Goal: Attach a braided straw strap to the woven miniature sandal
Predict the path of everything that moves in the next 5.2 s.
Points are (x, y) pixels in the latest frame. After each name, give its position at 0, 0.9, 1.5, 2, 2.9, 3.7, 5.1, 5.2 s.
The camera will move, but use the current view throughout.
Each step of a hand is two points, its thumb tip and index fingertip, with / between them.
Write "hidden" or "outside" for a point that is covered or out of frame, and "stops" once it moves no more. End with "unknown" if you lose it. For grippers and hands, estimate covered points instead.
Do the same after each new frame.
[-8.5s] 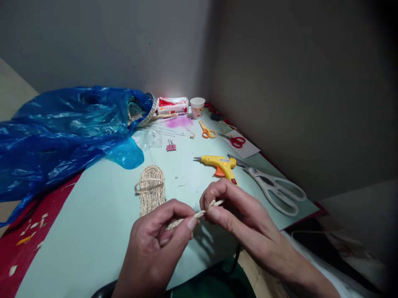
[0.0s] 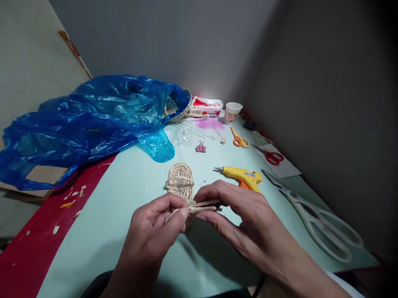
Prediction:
braided straw strap: (192, 209) (184, 170) (189, 141) (189, 154) (229, 185) (218, 171) (242, 181) (244, 184)
woven miniature sandal: (180, 190) (180, 190) (179, 197) (177, 195) (221, 213) (231, 215) (229, 211) (230, 215)
left hand: (195, 204)/(190, 217) (185, 168)/(188, 175) (177, 173)/(174, 172) (180, 176)/(179, 169) (213, 185)/(224, 174) (211, 186)/(225, 179) (215, 192)/(234, 197) (218, 198)/(242, 203)
right hand: (201, 216)/(196, 209) (191, 167)/(190, 172) (210, 129)/(206, 134) (205, 149)/(202, 156) unknown

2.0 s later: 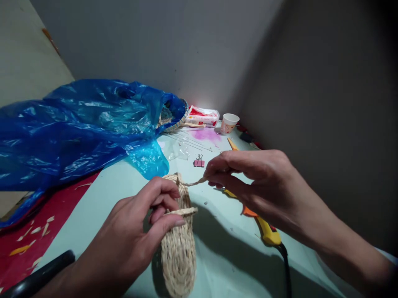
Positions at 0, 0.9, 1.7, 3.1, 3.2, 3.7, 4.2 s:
braided straw strap: (193, 183) (248, 229) (233, 208) (267, 226) (272, 232) (294, 252) (286, 254)
woven miniature sandal: (178, 238) (246, 281) (258, 282) (255, 277) (259, 286) outside outside
left hand: (182, 209)/(179, 199) (227, 228)/(242, 213) (223, 227)/(241, 219) (231, 240)/(260, 252) (236, 250)/(274, 266) (272, 297)/outside outside

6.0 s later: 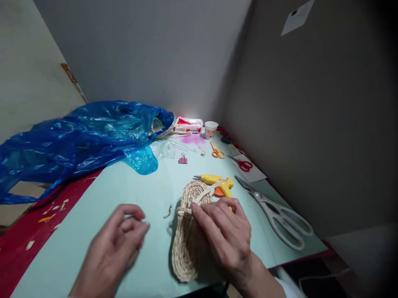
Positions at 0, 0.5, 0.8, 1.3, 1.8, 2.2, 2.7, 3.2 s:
braided straw strap: (204, 194) (186, 201) (184, 211) (174, 225) (174, 224) (186, 226) (189, 225) (196, 201)
woven miniature sandal: (188, 229) (171, 226) (177, 214) (177, 212) (174, 220) (181, 237) (186, 238) (197, 262)
left hand: (154, 220)/(149, 218) (179, 220)/(178, 219) (177, 219)/(176, 226) (179, 224)/(179, 227) (176, 228)/(176, 222) (180, 229)/(180, 224) (185, 231)/(183, 227) (193, 244)/(188, 238)
right hand: (202, 216)/(193, 207) (188, 234)/(175, 214) (196, 229)/(177, 215) (198, 234)/(177, 221) (202, 236)/(189, 240) (199, 230)/(185, 224) (201, 226)/(194, 223) (193, 204)/(196, 190)

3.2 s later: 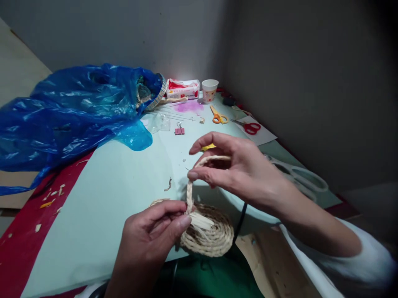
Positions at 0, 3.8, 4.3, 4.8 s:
braided straw strap: (193, 171) (134, 143) stops
woven miniature sandal: (200, 230) (167, 194) (166, 195) (172, 191)
yellow hot glue gun: (209, 147) hidden hidden (237, 152)
left hand: (195, 214)/(190, 208) (157, 170)/(160, 171) (159, 168)/(161, 170) (159, 173)/(160, 172)

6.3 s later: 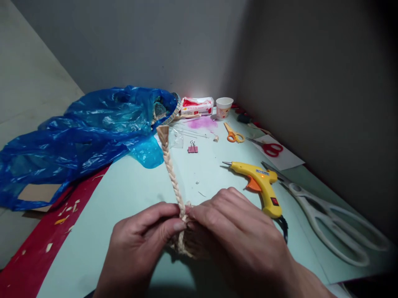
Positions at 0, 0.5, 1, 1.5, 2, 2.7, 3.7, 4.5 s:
braided straw strap: (172, 172) (187, 168) (221, 165) (312, 272) (314, 268) (235, 199) (215, 198) (216, 201)
woven miniature sandal: (190, 241) (197, 224) (226, 273) outside (215, 228) (186, 215) (180, 212) (188, 223)
left hand: (188, 215)/(185, 217) (192, 219)/(207, 212) (189, 226)/(205, 217) (197, 235)/(221, 218) (193, 209)/(177, 188) (179, 217)/(157, 199) (184, 221)/(168, 209) (185, 225)/(175, 212)
right hand: (200, 221)/(190, 224) (207, 222)/(198, 231) (219, 227)/(229, 213) (227, 252)/(219, 253) (246, 238)/(226, 235) (237, 241)/(229, 239) (188, 222)/(176, 212) (192, 227)/(178, 219)

